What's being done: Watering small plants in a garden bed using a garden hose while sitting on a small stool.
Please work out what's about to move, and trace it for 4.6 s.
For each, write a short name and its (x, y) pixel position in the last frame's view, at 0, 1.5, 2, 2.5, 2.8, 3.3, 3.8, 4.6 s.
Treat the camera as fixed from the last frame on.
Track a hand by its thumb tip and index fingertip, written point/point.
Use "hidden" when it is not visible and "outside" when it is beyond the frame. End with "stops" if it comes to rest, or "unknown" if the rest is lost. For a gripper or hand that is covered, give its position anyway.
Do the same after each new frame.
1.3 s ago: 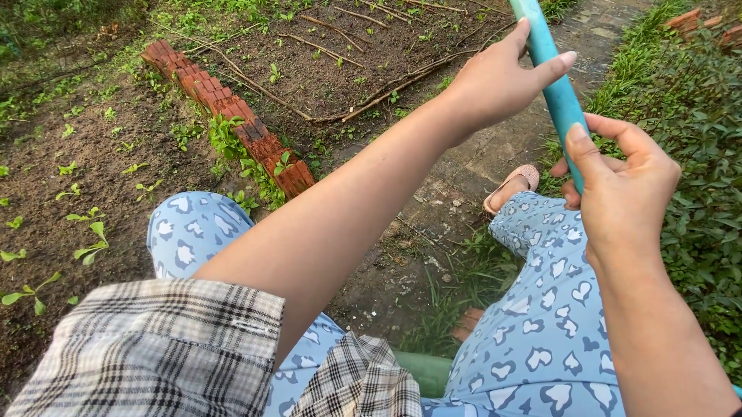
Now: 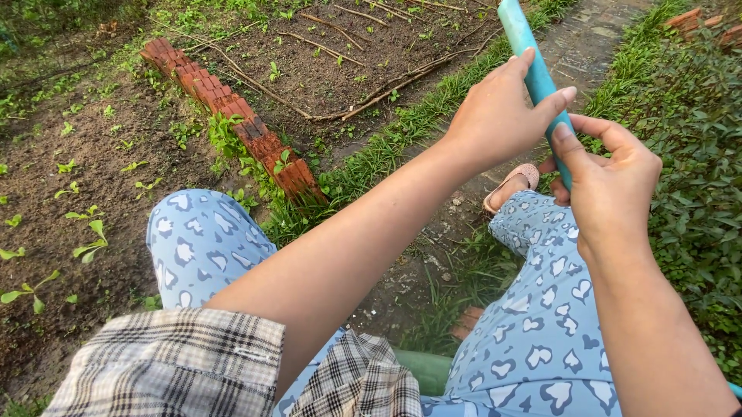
turquoise garden hose: (547, 98) (576, 88) (601, 78) (577, 83) (585, 77) (587, 48) (576, 66) (617, 40)
left hand: (575, 91)/(528, 46) (581, 120)/(542, 84) (613, 86)/(597, 85) (586, 82)/(561, 81) (589, 77)/(568, 73) (596, 54)/(570, 43) (552, 78)/(530, 66) (432, 146)/(421, 138)
right hand: (553, 126)/(561, 121) (580, 96)/(586, 97) (600, 101)/(602, 107) (589, 123)/(590, 92) (593, 114)/(600, 83) (594, 87)/(605, 67) (582, 95)/(591, 78) (624, 62)/(635, 54)

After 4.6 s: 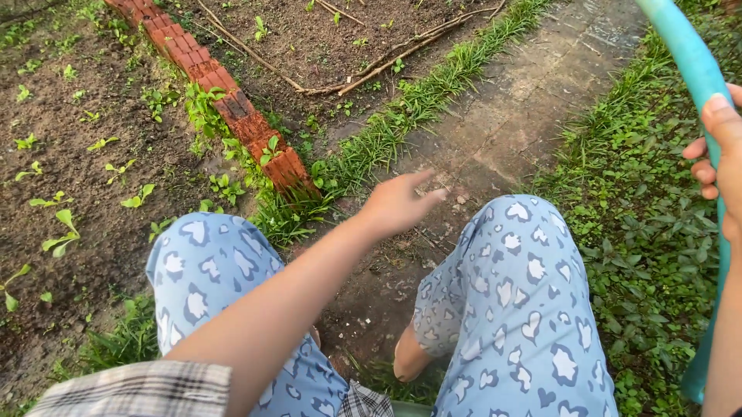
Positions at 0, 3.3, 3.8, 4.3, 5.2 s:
turquoise garden hose: (700, 72) hidden hidden hidden (532, 123)
left hand: (449, 189)/(434, 167) (354, 230)/(349, 219) (356, 231)/(351, 221) (361, 232)/(356, 223) (351, 216)/(348, 209)

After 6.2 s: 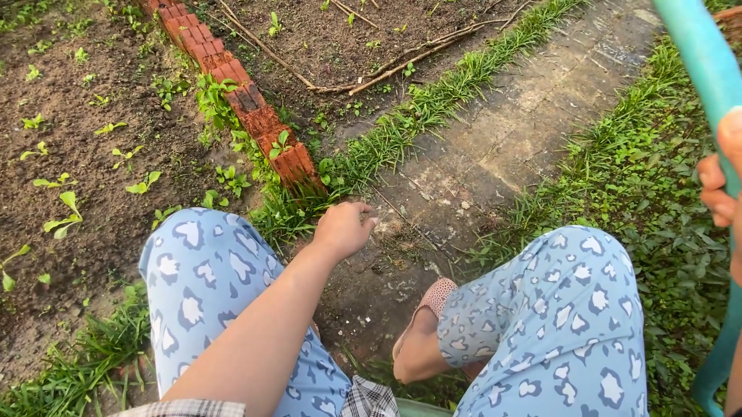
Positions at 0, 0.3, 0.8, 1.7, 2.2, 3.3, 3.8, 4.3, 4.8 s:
turquoise garden hose: (632, 82) (677, 57) (637, 34) (487, 93) (477, 152) hidden (620, 123) outside outside
left hand: (377, 221)/(374, 214) (378, 223)/(376, 213) (378, 222)/(376, 213) (377, 222)/(375, 212) (374, 222)/(370, 212) (373, 225)/(370, 215) (244, 55)/(290, 54) outside outside

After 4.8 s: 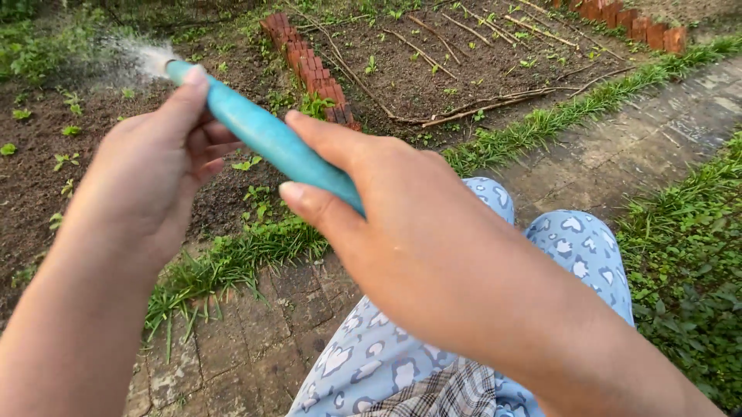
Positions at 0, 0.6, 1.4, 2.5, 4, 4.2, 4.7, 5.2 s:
turquoise garden hose: (272, 139) (334, 134) (361, 169) (423, 129) (401, 124) (410, 115) (430, 103) (424, 103)
left hand: (198, 74)/(218, 109) (273, 83)/(296, 118) (274, 119)/(302, 169) (346, 259)/(322, 255) (349, 269)/(328, 256) stops
right hand: (292, 189)/(286, 110) (363, 178)/(338, 108) (391, 206)/(356, 158) (457, 163)/(394, 103) (460, 163)/(401, 110) (468, 156)/(411, 96) (480, 141)/(435, 87) (467, 138)/(428, 94)

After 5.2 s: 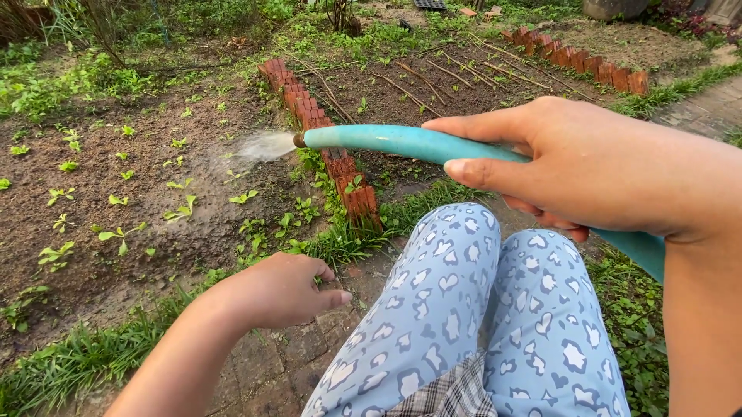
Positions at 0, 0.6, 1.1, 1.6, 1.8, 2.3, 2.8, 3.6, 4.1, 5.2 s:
turquoise garden hose: (417, 142) (374, 151) (354, 133) (357, 123) (356, 125) (381, 159) (381, 183) (366, 170) (360, 160) (343, 133)
left hand: (348, 297)/(328, 281) (293, 153)/(283, 136) (274, 122)/(274, 94) (279, 120)/(271, 84) (280, 124)/(273, 86) (240, 139)/(260, 154) (253, 166)/(269, 181) (253, 151)/(265, 154) (251, 135)/(262, 141) (221, 79)/(233, 102)
right hand: (455, 172)/(420, 135) (407, 184)/(383, 136) (388, 178)/(369, 117) (387, 169)/(370, 102) (389, 171)/(371, 104) (428, 194)/(388, 141) (417, 215)/(371, 163) (403, 205)/(369, 163) (405, 202)/(361, 150) (384, 180)/(352, 117)

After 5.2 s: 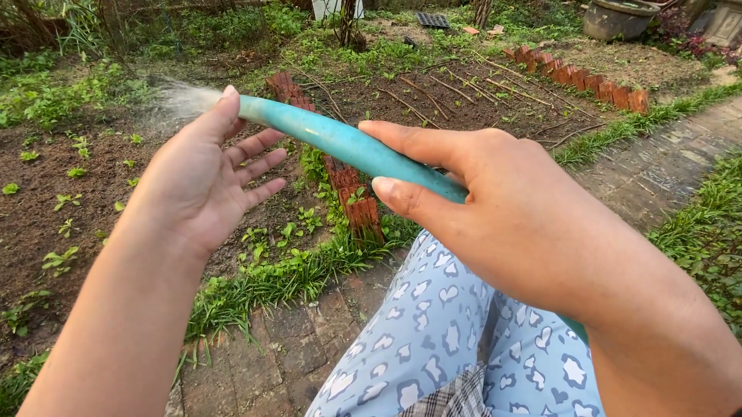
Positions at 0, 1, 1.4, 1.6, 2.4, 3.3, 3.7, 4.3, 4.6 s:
turquoise garden hose: (348, 145) (341, 153) (332, 181) (315, 215) (306, 221) (316, 195) (317, 181) (320, 168) (321, 164)
left hand: (234, 92)/(244, 114) (223, 100)/(237, 122) (221, 109)/(189, 112) (216, 104)/(209, 108) (236, 168)/(235, 195) (243, 144)/(246, 166) (240, 128)/(246, 151) (238, 105)/(247, 126) (237, 101)/(247, 111)
right hand: (387, 190)/(357, 131) (373, 197)/(347, 137) (361, 215)/(332, 168) (348, 239)/(312, 199) (337, 248)/(306, 208) (349, 231)/(316, 178) (349, 222)/(320, 167) (351, 215)/(327, 150) (353, 212)/(327, 146)

